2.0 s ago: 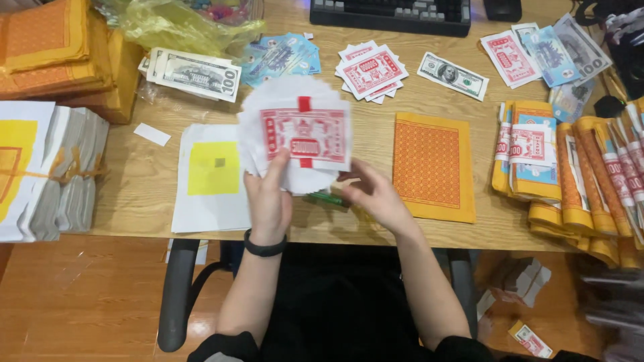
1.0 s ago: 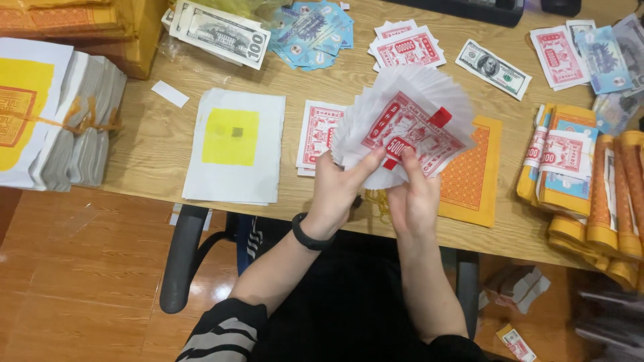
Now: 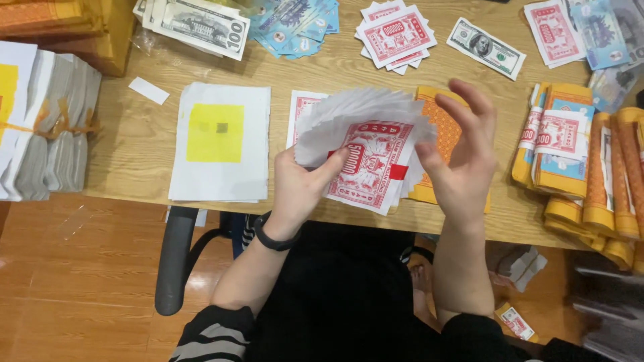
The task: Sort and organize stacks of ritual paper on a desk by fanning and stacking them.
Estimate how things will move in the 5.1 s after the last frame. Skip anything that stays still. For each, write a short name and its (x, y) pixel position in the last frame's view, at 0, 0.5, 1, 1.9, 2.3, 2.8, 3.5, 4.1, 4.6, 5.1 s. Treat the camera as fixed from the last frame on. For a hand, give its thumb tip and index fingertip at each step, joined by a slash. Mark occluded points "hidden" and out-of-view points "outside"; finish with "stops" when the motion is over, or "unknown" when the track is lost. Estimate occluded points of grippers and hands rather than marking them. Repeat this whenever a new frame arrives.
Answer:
red-printed ritual notes with red band: (370, 156) (375, 190) (411, 160) (368, 152) (366, 155) (365, 156) (347, 149) (350, 139) (356, 135) (335, 123)
left hand: (345, 155)/(338, 148) (363, 192)/(361, 173) (306, 141)/(306, 122) (354, 150)/(346, 136) (346, 153)/(343, 140) (349, 156)/(344, 141) (344, 142)/(335, 130) (329, 151)/(321, 113) (334, 139)/(342, 113) (319, 117)/(322, 107)
right hand: (415, 140)/(440, 93) (401, 212)/(410, 134) (428, 153)/(441, 136) (392, 145)/(425, 103) (396, 139)/(416, 103) (397, 129)/(403, 101) (367, 142)/(370, 140) (368, 145)/(378, 102) (366, 136)/(366, 115) (364, 131)/(373, 107)

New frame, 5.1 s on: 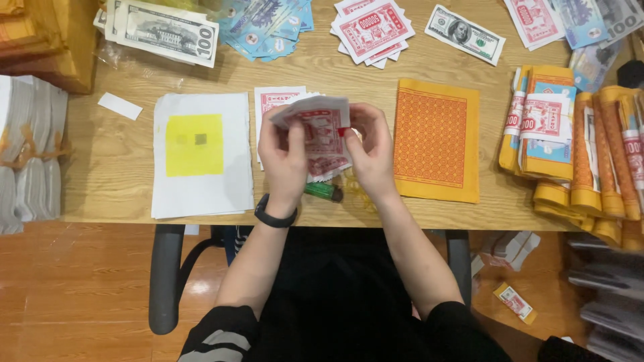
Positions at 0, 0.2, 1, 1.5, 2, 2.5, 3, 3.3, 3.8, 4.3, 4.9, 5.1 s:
red-printed ritual notes with red band: (314, 125) (326, 127) (333, 131) (324, 126) (323, 124) (335, 96) (366, 67) (389, 12) (355, 76) (381, 14) (373, 27) (373, 27)
left hand: (297, 120)/(298, 109) (310, 123)/(313, 113) (313, 138)/(316, 121) (315, 135)/(314, 119) (311, 135)/(305, 117) (303, 123)/(306, 118) (290, 115)/(289, 104) (285, 119)/(289, 110) (325, 85)/(328, 84) (301, 134)/(306, 125) (327, 153)/(324, 149) (329, 156)/(324, 149)
right hand: (345, 129)/(352, 105) (342, 133)/(342, 110) (349, 128)/(343, 115) (335, 135)/(340, 114) (353, 142)/(356, 104) (375, 100)/(376, 93) (401, 75)/(402, 76) (417, 35)/(424, 37) (390, 56)/(389, 49) outside (331, 80)/(322, 77) (339, 92)/(316, 86)

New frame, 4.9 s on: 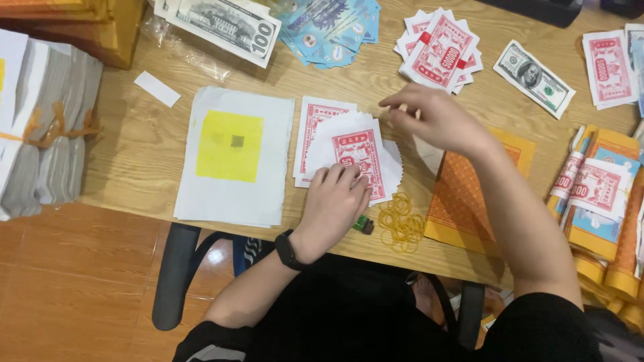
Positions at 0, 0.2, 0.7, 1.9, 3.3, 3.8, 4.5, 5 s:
stack of red-printed ritual notes: (356, 161) (356, 161) (356, 161) (357, 160) (395, 150) (368, 146) (451, 54) (439, 59)
left hand: (369, 188)/(367, 182) (370, 192)/(366, 182) (373, 195)/(366, 183) (371, 196)/(366, 183) (368, 163)/(378, 136) (348, 157)/(357, 137) (365, 181)/(369, 173) (370, 185)/(361, 185)
right hand: (391, 112)/(380, 105) (394, 123)/(370, 111) (396, 123)/(365, 109) (360, 139)/(356, 112) (410, 150)/(414, 135) (392, 160)/(408, 131) (478, 68)/(480, 77) (429, 77)/(423, 75)

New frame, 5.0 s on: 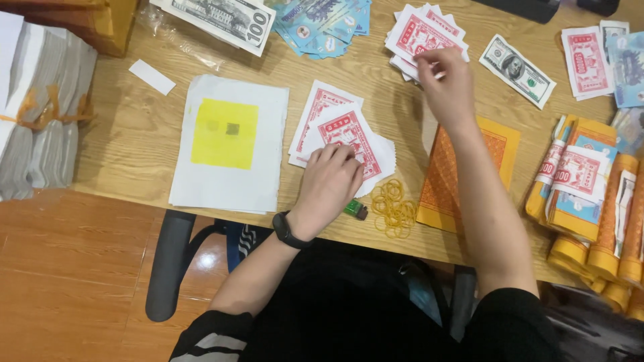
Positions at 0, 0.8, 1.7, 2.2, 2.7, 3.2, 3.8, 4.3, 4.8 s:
stack of red-printed ritual notes: (350, 146) (347, 146) (408, 153) (410, 157) (409, 159) (412, 160) (406, 162) stops
left hand: (363, 167)/(355, 168) (358, 175)/(358, 169) (360, 141)/(362, 126) (361, 141)/(364, 129) (359, 141)/(366, 133) (361, 140)/(353, 109) (357, 143)/(350, 130) (367, 145)/(360, 121) (366, 144)/(361, 125)
right hand: (419, 63)/(413, 62) (353, 132)/(369, 124) (412, 146)/(410, 131) (413, 148)/(412, 134) (412, 149)/(409, 135) (417, 148)/(410, 135) (411, 151)/(403, 138) stops

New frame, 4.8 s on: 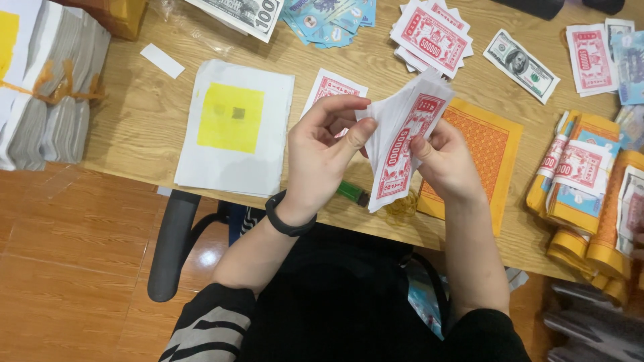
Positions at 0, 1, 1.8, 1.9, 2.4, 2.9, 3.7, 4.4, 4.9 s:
stack of red-printed ritual notes: (404, 141) (401, 145) (401, 145) (399, 144) (390, 132) (396, 131) (435, 98) (392, 105) (409, 107)
stack of red-printed ritual notes: hidden hidden hidden hidden hidden (367, 111) (360, 134) (322, 112) (322, 112)
left hand: (370, 119)/(365, 101) (375, 128)/(360, 101) (383, 136)/(368, 105) (383, 134)/(369, 97) (356, 125)/(357, 97) (372, 129)/(352, 112) (352, 134)/(353, 120) (374, 122)/(371, 74) (383, 117)/(395, 92)
right hand: (411, 134)/(403, 122) (400, 137)/(389, 122) (395, 140)/(385, 129) (395, 134)/(386, 122) (389, 128)/(392, 116) (385, 125)/(387, 114) (446, 99)/(449, 87) (397, 109)/(401, 96) (419, 115)/(422, 100)

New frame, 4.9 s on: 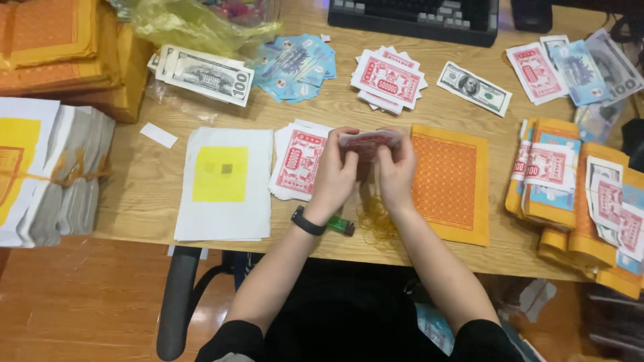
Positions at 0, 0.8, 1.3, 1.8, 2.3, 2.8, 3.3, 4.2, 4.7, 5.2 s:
stack of red-printed ritual notes: (370, 142) (345, 126) (418, 63) (388, 84) (392, 88) (392, 88) (392, 88) (392, 88) (392, 88) hidden
left hand: (350, 153)/(355, 131) (332, 128)/(327, 119) (318, 135)/(323, 133) (340, 152)/(332, 157) (294, 179)/(297, 183) (310, 173)/(318, 188) (332, 184)/(318, 184) (316, 181)/(314, 171) (309, 173)/(305, 152) (299, 178)/(299, 153)
right hand: (382, 147)/(381, 133) (376, 143)/(377, 132) (433, 90)/(429, 93) (422, 100)/(426, 94) (339, 168)/(333, 145) (347, 175)/(336, 160) (347, 179)/(337, 165) (360, 162)/(353, 155) (319, 139)/(333, 139) (330, 137)/(327, 141)

